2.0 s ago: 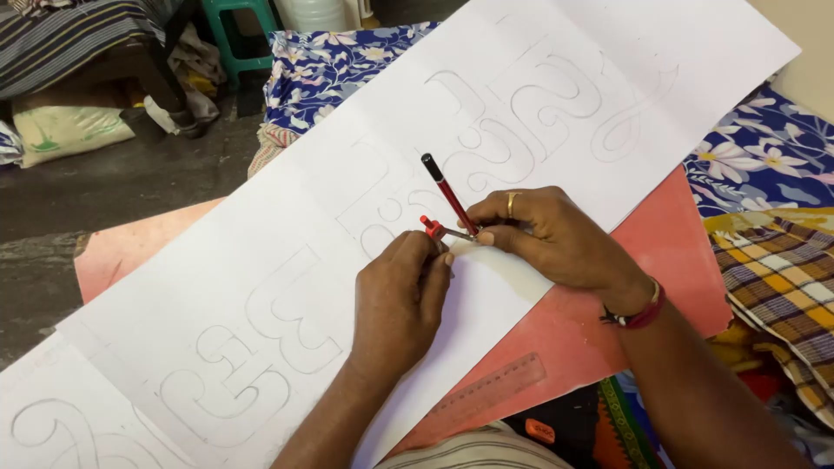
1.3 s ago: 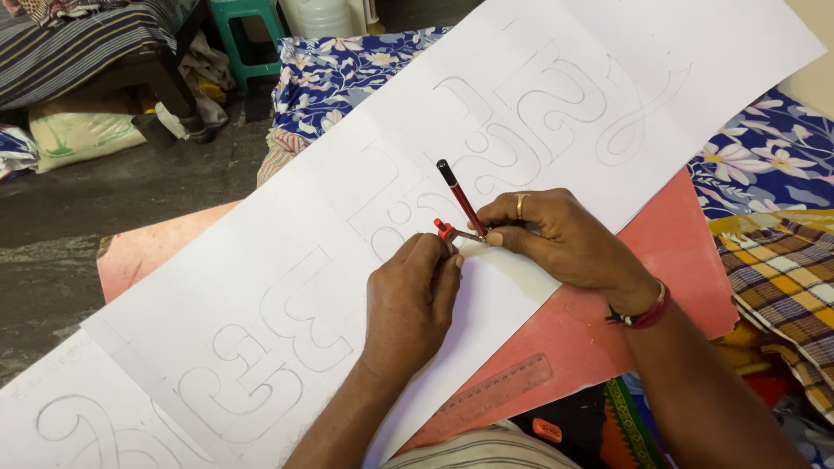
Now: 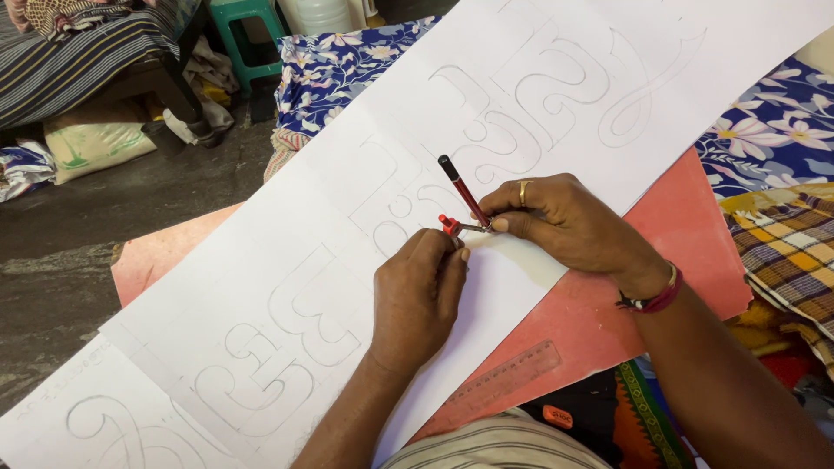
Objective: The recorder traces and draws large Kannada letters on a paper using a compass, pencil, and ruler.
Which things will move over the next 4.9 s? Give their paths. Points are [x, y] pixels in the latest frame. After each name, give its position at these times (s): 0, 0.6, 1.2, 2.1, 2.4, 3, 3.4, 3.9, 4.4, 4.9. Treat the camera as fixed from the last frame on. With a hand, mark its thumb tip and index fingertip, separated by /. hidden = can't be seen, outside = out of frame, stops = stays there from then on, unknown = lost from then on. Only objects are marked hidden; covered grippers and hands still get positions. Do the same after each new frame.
drawing compass with red pencil: [468, 210] [472, 214] [501, 228] [533, 291] [516, 261] [505, 276] [558, 259] [553, 251] [553, 253] [552, 266]
left hand: [463, 251]/[449, 261] [464, 253]/[452, 261] [477, 256]/[466, 260] [480, 274]/[487, 273] [434, 249]/[442, 239] [393, 260]/[401, 252] [455, 258]/[463, 247] [494, 266]/[501, 258] [493, 268]/[502, 258] [497, 277]/[501, 267]
right hand: [494, 220]/[480, 210] [492, 224]/[478, 215] [515, 241]/[502, 233] [521, 278]/[506, 268] [535, 259]/[515, 246] [525, 277]/[507, 260] [558, 240]/[544, 228] [548, 233]/[532, 221] [549, 233]/[533, 222] [550, 248]/[534, 238]

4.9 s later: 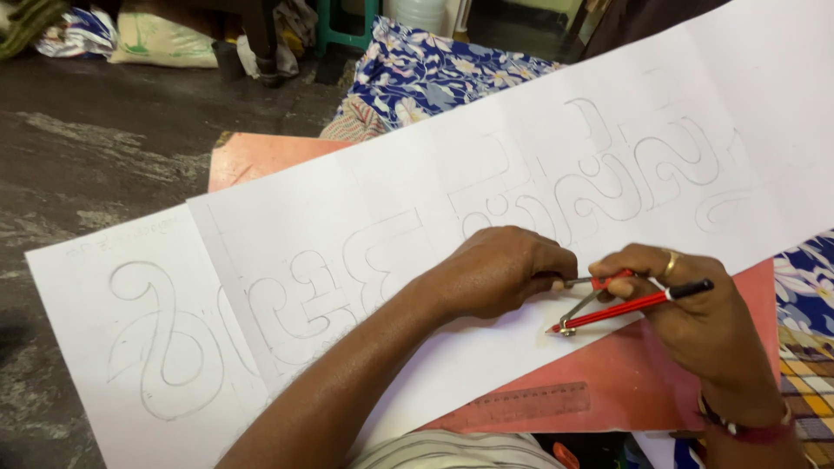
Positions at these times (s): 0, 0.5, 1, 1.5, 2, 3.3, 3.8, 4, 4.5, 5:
drawing compass with red pencil: [615, 300] [566, 279] [552, 303] [578, 348] [599, 350] [589, 250] [587, 253] [597, 262] [602, 336] [558, 344]
left hand: [562, 290]/[567, 284] [491, 239]/[497, 230] [492, 238]/[498, 233] [511, 256]/[514, 249] [561, 303]/[572, 305] [554, 282]/[542, 282] [555, 284]/[542, 286] [547, 290]/[546, 290] [540, 314]/[546, 315] [546, 306]/[542, 308]
right hand: [616, 284]/[602, 270] [580, 286]/[578, 276] [571, 307]/[566, 281] [587, 349]/[582, 320] [609, 340]/[601, 327] [586, 258]/[579, 250] [582, 252]/[577, 244] [585, 254]/[578, 244] [599, 311]/[587, 302] [558, 343]/[551, 334]

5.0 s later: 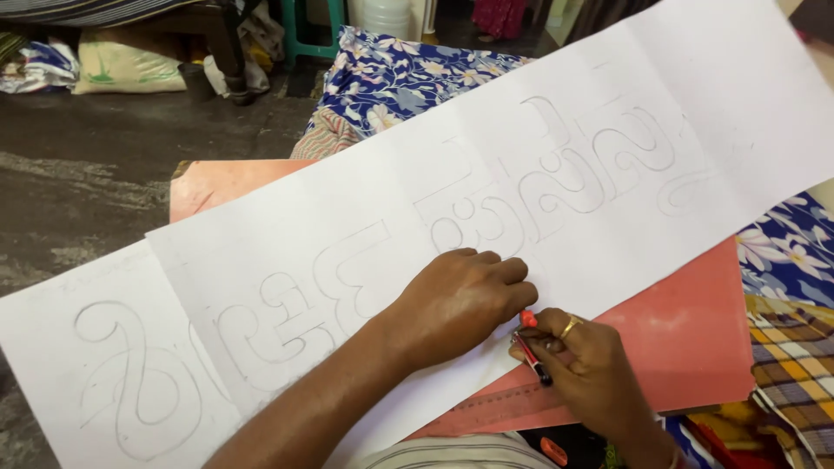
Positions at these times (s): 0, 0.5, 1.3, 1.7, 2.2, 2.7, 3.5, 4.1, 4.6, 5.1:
drawing compass with red pencil: [528, 344] [531, 336] [497, 308] [490, 274] [505, 312] [568, 327] [555, 278] [543, 262] [509, 230] [517, 228]
left hand: [509, 308]/[506, 310] [510, 304]/[508, 306] [407, 253]/[421, 244] [405, 255]/[423, 247] [405, 256]/[424, 249] [416, 260]/[430, 249] [515, 281]/[519, 272] [515, 270]/[511, 269] [496, 252]/[488, 252] [500, 253]/[495, 253]
right hand: [530, 342]/[523, 334] [561, 318]/[557, 299] [514, 300]/[503, 284] [506, 276]/[510, 263] [525, 310]/[520, 297] [574, 320]/[567, 303] [583, 244]/[571, 222] [558, 307]/[576, 274] [539, 325]/[568, 281] [539, 326]/[564, 281]

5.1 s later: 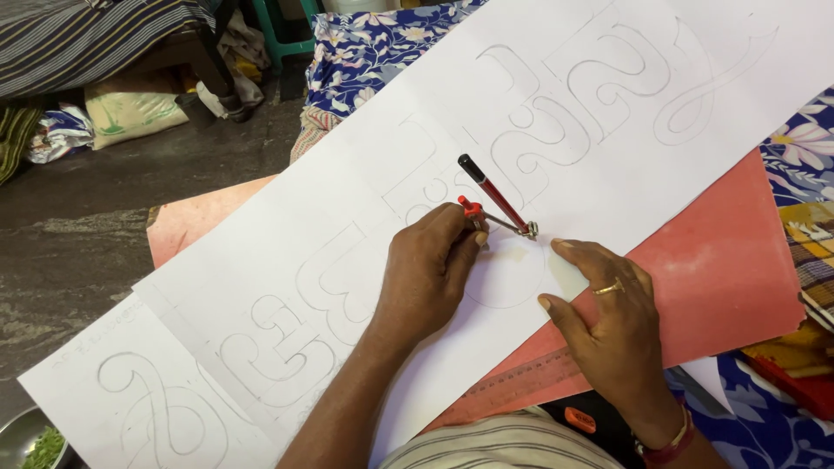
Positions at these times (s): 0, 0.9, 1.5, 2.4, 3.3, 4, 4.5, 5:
drawing compass with red pencil: [493, 203] [495, 202] [500, 205] [510, 197] [547, 230] [568, 277] [554, 274] [530, 274]
left hand: [480, 233]/[475, 234] [482, 240]/[473, 236] [485, 243]/[476, 243] [491, 241]/[482, 243] [483, 253]/[494, 239] [498, 266]/[522, 255] [502, 262]/[522, 256] [455, 232]/[466, 222]
right hand: [543, 298]/[559, 246] [542, 219]/[534, 202] [526, 218]/[514, 205] [525, 218]/[515, 205] [548, 257]/[533, 241] [558, 296]/[544, 281] [555, 258]/[550, 244] [554, 259]/[530, 251]

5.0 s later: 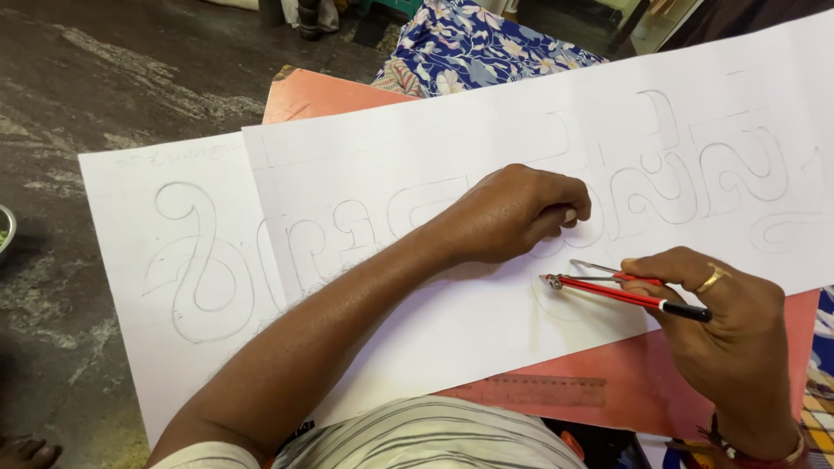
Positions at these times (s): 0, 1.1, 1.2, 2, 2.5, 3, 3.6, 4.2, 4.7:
drawing compass with red pencil: [619, 288] [645, 277] [651, 270] [615, 218] [615, 210] [620, 205] [628, 208] [647, 288] [609, 310]
left hand: [567, 220]/[580, 216] [607, 265]/[616, 257] [606, 258]/[613, 250] [587, 239]/[581, 234] [585, 239]/[578, 234] [586, 240]/[579, 234] [586, 242]/[577, 236] [569, 262]/[590, 260] [577, 266]/[589, 264]
right hand: [649, 284]/[633, 268] [650, 262]/[639, 245] [650, 256]/[638, 238] [630, 244]/[617, 221] [626, 238]/[615, 221] [621, 229]/[612, 214] [623, 229]/[613, 216] [624, 290]/[618, 269] [588, 321]/[593, 293]

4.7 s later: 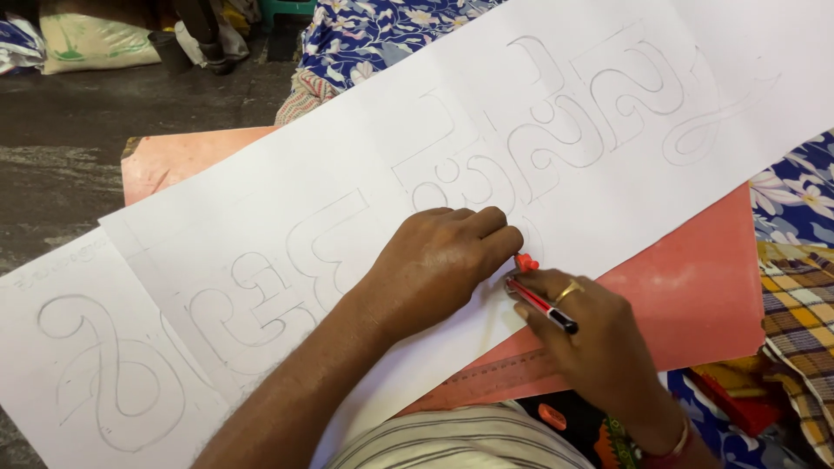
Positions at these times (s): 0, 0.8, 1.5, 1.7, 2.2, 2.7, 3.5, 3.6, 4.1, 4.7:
drawing compass with red pencil: [534, 290] [527, 280] [486, 239] [489, 244] [541, 290] [558, 244] [577, 233] [571, 236] [562, 265] [556, 252]
left hand: [490, 256]/[500, 251] [501, 250]/[508, 252] [423, 223]/[437, 217] [422, 224]/[437, 215] [421, 225]/[438, 219] [479, 250]/[496, 228] [443, 180]/[454, 168] [428, 178]/[438, 160] [388, 186]/[397, 168] [390, 184]/[401, 168]
right hand: [521, 306]/[519, 275] [535, 271]/[521, 239] [505, 234]/[515, 236] [507, 243]/[507, 234] [554, 276]/[541, 265] [561, 229]/[544, 216] [540, 253]/[542, 223] [537, 260]/[540, 233] [531, 265]/[526, 249] [537, 253]/[523, 252]

